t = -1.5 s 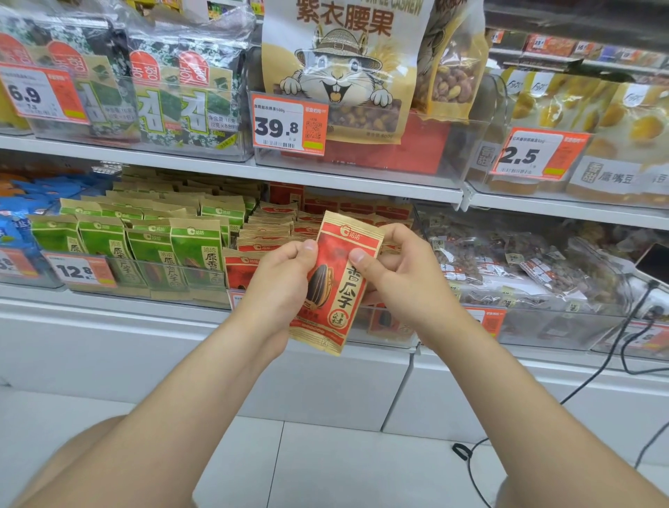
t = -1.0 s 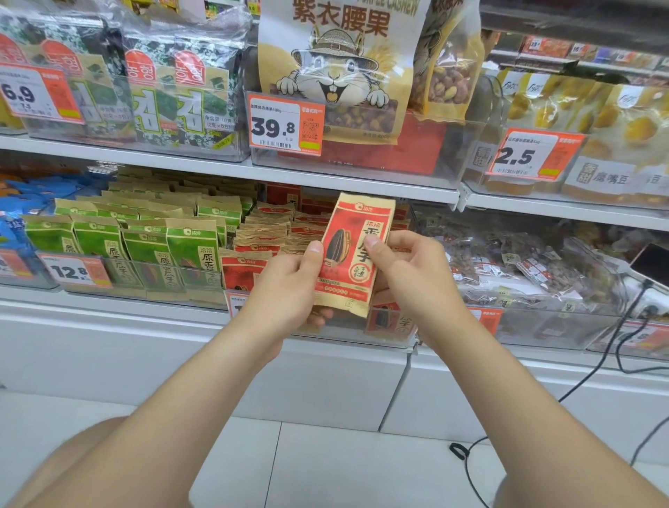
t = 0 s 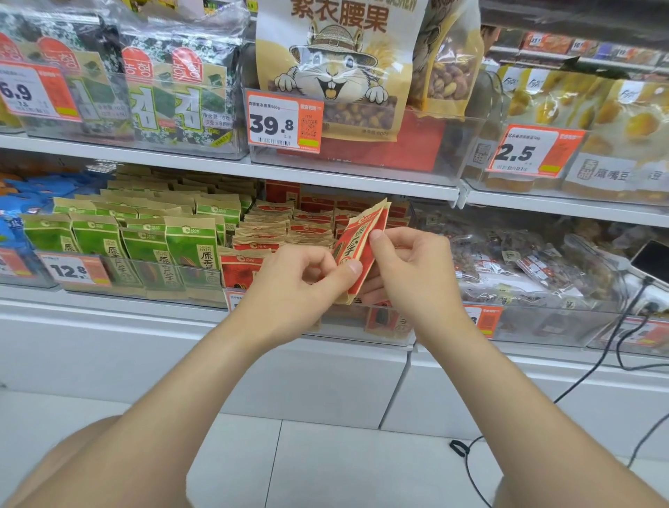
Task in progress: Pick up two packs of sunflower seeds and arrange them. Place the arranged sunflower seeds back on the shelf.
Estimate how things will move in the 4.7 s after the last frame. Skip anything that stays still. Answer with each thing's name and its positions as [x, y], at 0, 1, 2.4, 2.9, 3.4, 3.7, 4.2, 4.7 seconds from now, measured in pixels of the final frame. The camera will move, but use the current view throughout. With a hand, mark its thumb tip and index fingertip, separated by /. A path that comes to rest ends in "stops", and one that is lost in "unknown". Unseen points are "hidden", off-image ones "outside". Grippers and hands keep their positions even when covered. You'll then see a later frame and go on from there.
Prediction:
red sunflower seed pack: [359, 251] [367, 273] [344, 298] [353, 304] stops
red sunflower seed pack: hidden hidden hidden hidden [350, 259] [347, 258] [348, 256] [354, 239]
left hand: [357, 262]/[335, 293] [345, 256]/[349, 240] [331, 248]/[321, 240] [330, 262]/[363, 252] [347, 284]/[341, 294] [337, 286]/[337, 297] [337, 282]/[343, 284] [334, 279]/[353, 270]
right hand: [376, 235]/[364, 247] [372, 255]/[386, 209] [363, 271]/[342, 270] [410, 273]/[391, 256] [374, 244]/[358, 253] [365, 234]/[364, 256] [365, 248]/[353, 233] [364, 211]/[359, 209]

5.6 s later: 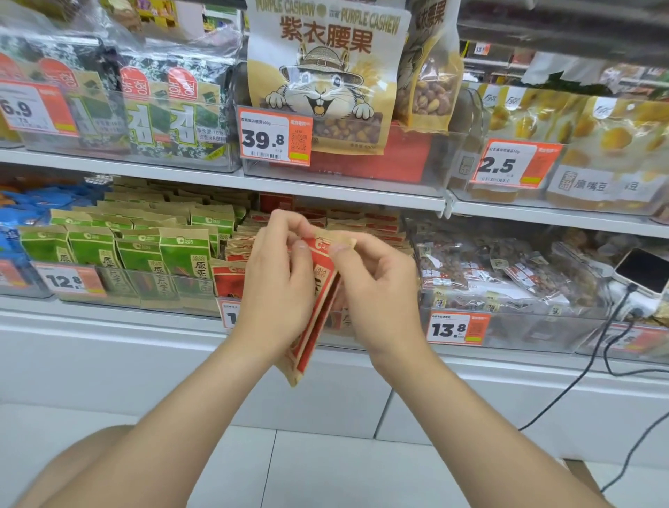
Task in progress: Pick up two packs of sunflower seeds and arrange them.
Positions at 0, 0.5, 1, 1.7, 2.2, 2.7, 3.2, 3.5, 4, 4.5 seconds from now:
red sunflower seed pack: [317, 304] [308, 304] [309, 296] [316, 249] [338, 229] [308, 252] [300, 262] [319, 285] [338, 295] [335, 304]
left hand: [295, 242]/[310, 236] [320, 238]/[325, 252] [312, 232]/[317, 250] [313, 221]/[307, 258] [321, 247]/[336, 275] [296, 227]/[288, 232] [304, 240]/[292, 228] [284, 226]/[309, 247] [320, 227]/[324, 263] [315, 240]/[332, 259]
right hand: [335, 247]/[322, 243] [334, 252]/[324, 259] [328, 259]/[322, 255] [313, 263]/[332, 262] [347, 243]/[325, 261] [327, 253]/[330, 291] [336, 252]/[324, 286] [339, 248]/[334, 276] [354, 266]/[350, 250] [334, 247]/[327, 268]

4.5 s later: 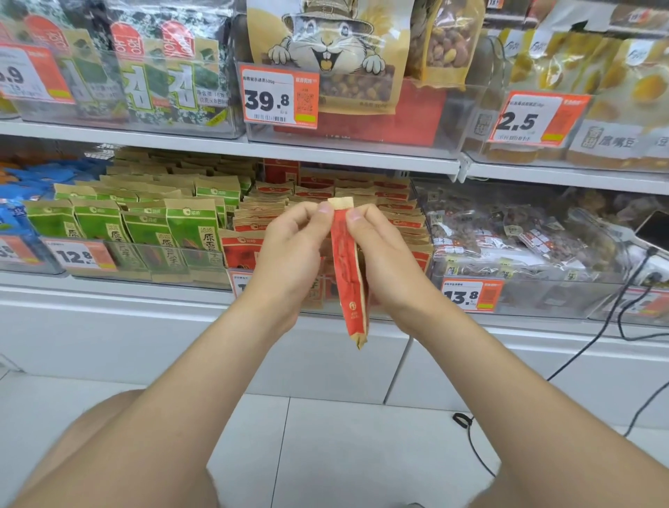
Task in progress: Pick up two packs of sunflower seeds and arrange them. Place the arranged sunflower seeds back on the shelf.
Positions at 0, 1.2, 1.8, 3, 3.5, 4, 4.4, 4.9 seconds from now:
red sunflower seed pack: [348, 270] [349, 209] [342, 228] hidden hidden hidden hidden hidden
red sunflower seed pack: hidden hidden hidden [351, 228] [352, 229] [348, 224] [372, 177] [334, 239]
left hand: [326, 205]/[344, 224] [338, 214]/[350, 257] [310, 194]/[323, 224] [334, 252]/[336, 245] [341, 258]/[343, 230] [339, 248]/[344, 238] [339, 238]/[342, 230] [298, 178]/[317, 197]
right hand: [346, 212]/[339, 235] [348, 221]/[358, 236] [320, 260]/[367, 188] [361, 234]/[362, 261] [378, 201]/[367, 199] [357, 201]/[358, 202] [396, 149]/[393, 143] [346, 193]/[346, 175]

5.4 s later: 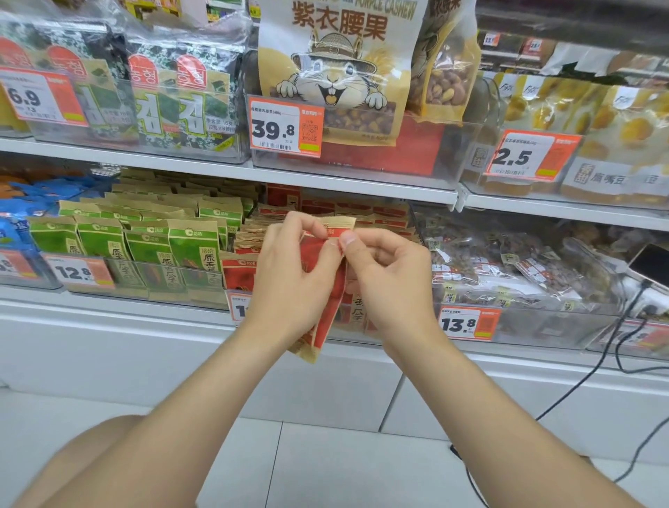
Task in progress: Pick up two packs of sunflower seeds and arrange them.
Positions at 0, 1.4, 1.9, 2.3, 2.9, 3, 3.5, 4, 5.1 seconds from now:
red sunflower seed pack: [325, 288] [334, 227] [353, 232] [350, 226] [326, 288] [320, 292] [328, 304] [322, 302] [325, 297]
left hand: [333, 239]/[327, 238] [321, 215]/[320, 250] [330, 248]/[336, 274] [327, 243]/[331, 265] [315, 239]/[326, 235] [312, 240]/[302, 221] [335, 250]/[323, 259] [320, 242]/[325, 255] [326, 231]/[325, 261]
right hand: [349, 239]/[343, 241] [334, 241]/[339, 268] [353, 237]/[345, 270] [345, 246]/[358, 282] [354, 246]/[349, 253] [352, 259]/[342, 260] [353, 251]/[345, 270] [356, 241]/[343, 258] [338, 259]/[338, 265]

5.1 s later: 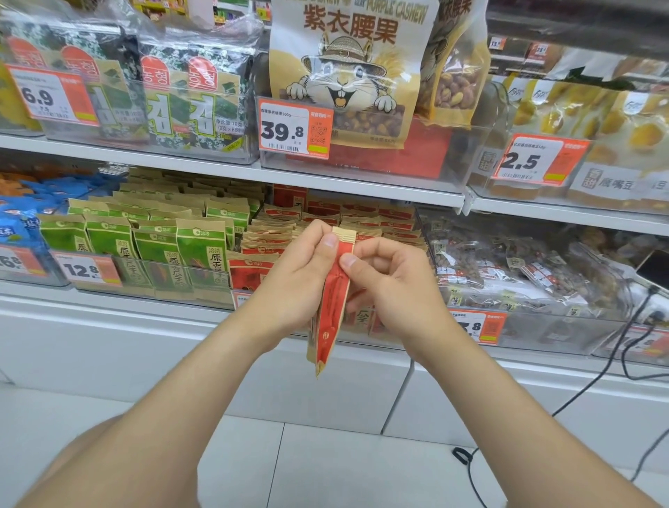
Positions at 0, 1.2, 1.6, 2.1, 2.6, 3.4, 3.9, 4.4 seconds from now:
red sunflower seed pack: [332, 299] [337, 238] [363, 238] [354, 237] [356, 265] [387, 221] [355, 249] hidden
left hand: [334, 232]/[334, 262] [349, 231]/[326, 284] [360, 244]/[358, 277] [356, 229]/[345, 250] [328, 247]/[351, 251] [309, 226]/[332, 228] [344, 275]/[346, 268] [350, 274]/[341, 282]
right hand: [345, 260]/[345, 267] [359, 247]/[357, 293] [372, 233]/[354, 269] [346, 262]/[355, 295] [384, 236]/[381, 245] [406, 208]/[412, 205] [365, 239]/[365, 219] [365, 258]/[380, 292]

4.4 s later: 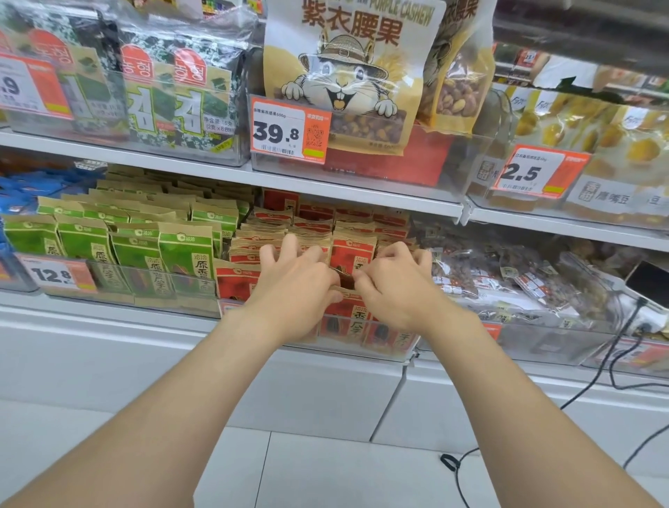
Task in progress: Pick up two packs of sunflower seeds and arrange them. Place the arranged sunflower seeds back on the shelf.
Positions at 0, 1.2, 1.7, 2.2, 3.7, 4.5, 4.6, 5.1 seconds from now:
red sunflower seed pack: [352, 259] [351, 251] [347, 246] [350, 251] [332, 301] [330, 290] [341, 280] [323, 250]
left hand: [345, 285]/[335, 293] [338, 291]/[342, 289] [337, 291]/[344, 291] [335, 290]/[349, 283] [355, 230]/[352, 231] [343, 236]/[344, 246] [355, 246]/[356, 236] [325, 224]/[312, 237]
right hand: [361, 269]/[376, 304] [368, 225]/[369, 232] [351, 249]/[355, 244] [362, 229]/[366, 230] [362, 230]/[341, 238] [351, 248]/[354, 265] [369, 239]/[360, 252] [335, 277]/[331, 315]

